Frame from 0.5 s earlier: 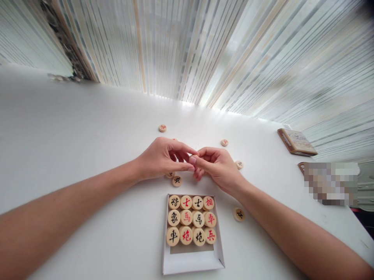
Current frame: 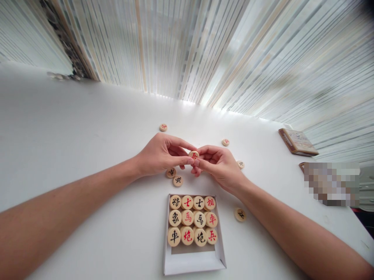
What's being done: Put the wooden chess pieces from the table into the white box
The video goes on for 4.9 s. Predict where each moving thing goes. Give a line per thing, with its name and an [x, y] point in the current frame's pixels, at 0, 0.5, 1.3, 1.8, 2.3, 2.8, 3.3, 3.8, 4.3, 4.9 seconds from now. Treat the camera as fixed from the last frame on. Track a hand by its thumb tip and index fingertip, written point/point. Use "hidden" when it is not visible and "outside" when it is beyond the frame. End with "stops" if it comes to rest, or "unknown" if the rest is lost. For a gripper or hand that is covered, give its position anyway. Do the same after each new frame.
round wooden chess piece with red 兵: [194, 156] [194, 156] [196, 152] [196, 150] [195, 148] [196, 151] [195, 153] [196, 157] [197, 158] [194, 151]
left hand: [198, 163]/[200, 153] [196, 158]/[200, 158] [195, 157]/[199, 149] [195, 156]/[197, 147] [195, 155]/[198, 144] [196, 155]/[197, 157] [195, 163]/[199, 150] [196, 167]/[203, 158] [196, 166]/[200, 155] [196, 157]/[195, 151]
right hand: [191, 163]/[192, 158] [192, 158]/[192, 161] [194, 157]/[192, 153] [195, 156]/[194, 145] [196, 155]/[193, 144] [193, 159]/[193, 151] [193, 158]/[194, 158] [190, 159]/[196, 164] [191, 166]/[195, 163] [194, 158]/[187, 153]

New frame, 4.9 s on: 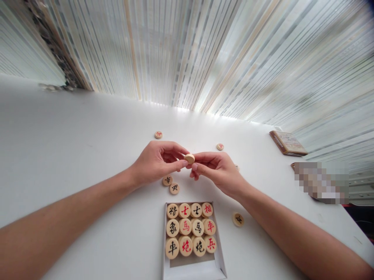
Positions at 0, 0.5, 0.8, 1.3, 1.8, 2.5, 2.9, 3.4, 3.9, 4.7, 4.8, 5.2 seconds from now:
round wooden chess piece with red 兵: [189, 159] [192, 165] [192, 168] [226, 206] [221, 247] [214, 248] stops
round wooden chess piece with black 卒: hidden hidden hidden [208, 158] [208, 158] [208, 158] [208, 158] [208, 158] [208, 158] [206, 158] [203, 159] [200, 165]
left hand: [191, 164]/[191, 158] [185, 166]/[188, 168] [185, 165]/[191, 165] [182, 162]/[192, 156] [181, 162]/[191, 157] [182, 163]/[189, 161] [182, 163]/[188, 161] [177, 150]/[180, 152] [166, 137]/[159, 151] [170, 144]/[155, 158] [172, 145]/[156, 160] [173, 146]/[160, 162]
right hand: [189, 166]/[183, 161] [187, 174]/[187, 166] [191, 174]/[189, 167] [223, 216]/[223, 202] [224, 259]/[219, 246] [219, 259]/[215, 247] [218, 255]/[216, 247] [270, 196]/[266, 188] [234, 134]/[233, 135] [204, 162]/[207, 158] [201, 165]/[202, 161] [193, 172]/[192, 166]

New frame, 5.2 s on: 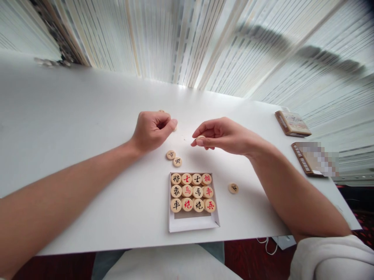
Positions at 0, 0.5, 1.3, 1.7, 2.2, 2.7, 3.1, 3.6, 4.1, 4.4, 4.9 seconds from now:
round wooden chess piece with black 卒: [200, 139] [193, 129] [187, 129] [195, 125] [196, 126] [191, 129] [196, 123] [195, 125] [197, 126] [197, 123] [199, 123]
left hand: [175, 122]/[163, 137] [193, 129]/[188, 128] [182, 125]/[183, 132] [107, 100]/[106, 106] [53, 135]/[44, 143] [147, 124]/[145, 129] [198, 122]/[194, 125] [198, 128]/[200, 126] [198, 126]/[201, 126] [197, 124]/[198, 116] [200, 129]/[201, 118]
right hand: [193, 145]/[193, 141] [190, 134]/[190, 126] [188, 127]/[188, 127] [196, 124]/[197, 124] [196, 125]/[197, 125] [195, 126]/[190, 126] [200, 124]/[194, 121] [195, 129]/[196, 128] [196, 128]/[198, 126] [202, 119]/[195, 116] [195, 132]/[195, 120]

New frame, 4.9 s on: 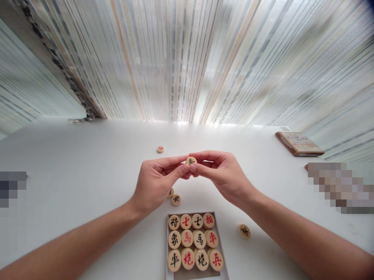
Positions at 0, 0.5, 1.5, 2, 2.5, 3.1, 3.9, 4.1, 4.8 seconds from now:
round wooden chess piece with black 卒: [191, 162] [194, 163] [191, 162] [193, 160] [192, 161] [192, 164] [194, 170] [193, 168] [192, 164]
left hand: [193, 168]/[193, 157] [196, 173]/[198, 162] [190, 167]/[190, 160] [193, 166]/[190, 156] [193, 165]/[191, 158] [194, 172]/[193, 159] [196, 179]/[194, 166] [194, 175]/[193, 164] [187, 163]/[191, 160]
right hand: [187, 172]/[188, 158] [188, 169]/[193, 165] [190, 170]/[191, 160] [192, 164]/[189, 154] [192, 158]/[185, 158] [193, 156]/[187, 176] [187, 173]/[194, 185] [186, 173]/[193, 182] [188, 168]/[184, 168]

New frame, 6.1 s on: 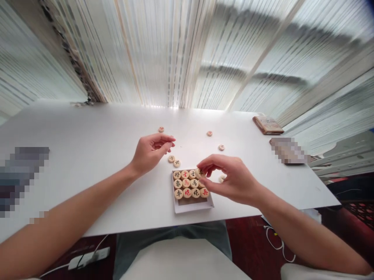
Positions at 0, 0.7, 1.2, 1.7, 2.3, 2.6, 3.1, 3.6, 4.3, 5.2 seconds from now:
round wooden chess piece with black 卒: [199, 173] [185, 205] [181, 206] stops
round wooden chess piece with black 卒: [221, 147] [221, 147] [221, 147] [221, 147] [221, 147] [218, 146] [184, 127] stops
left hand: [173, 144]/[175, 141] [169, 148]/[172, 147] [169, 149]/[172, 148] [164, 137]/[167, 136] [158, 104]/[159, 101] [170, 117]/[171, 116] [186, 130]/[184, 130] [185, 132]/[186, 132] [187, 134]/[186, 134] [185, 132]/[184, 128]
right hand: [199, 179]/[198, 172] [188, 209]/[184, 204] [192, 216]/[185, 213] [205, 189]/[199, 187] [221, 148]/[222, 145] [216, 146]/[217, 147] [179, 134]/[182, 130] [184, 131]/[184, 130] [183, 132]/[183, 132] [182, 134]/[182, 128]

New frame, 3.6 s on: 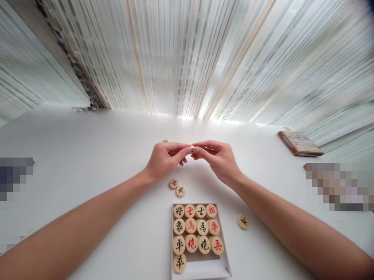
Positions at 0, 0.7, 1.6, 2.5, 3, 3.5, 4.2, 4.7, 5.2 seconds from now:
right hand: [192, 150]/[192, 147] [190, 152]/[191, 151] [190, 155]/[190, 145] [191, 153]/[192, 146] [189, 156]/[195, 152] [192, 151]/[192, 150] [191, 153]/[192, 146] [193, 153]/[194, 149] [193, 158]/[194, 148]

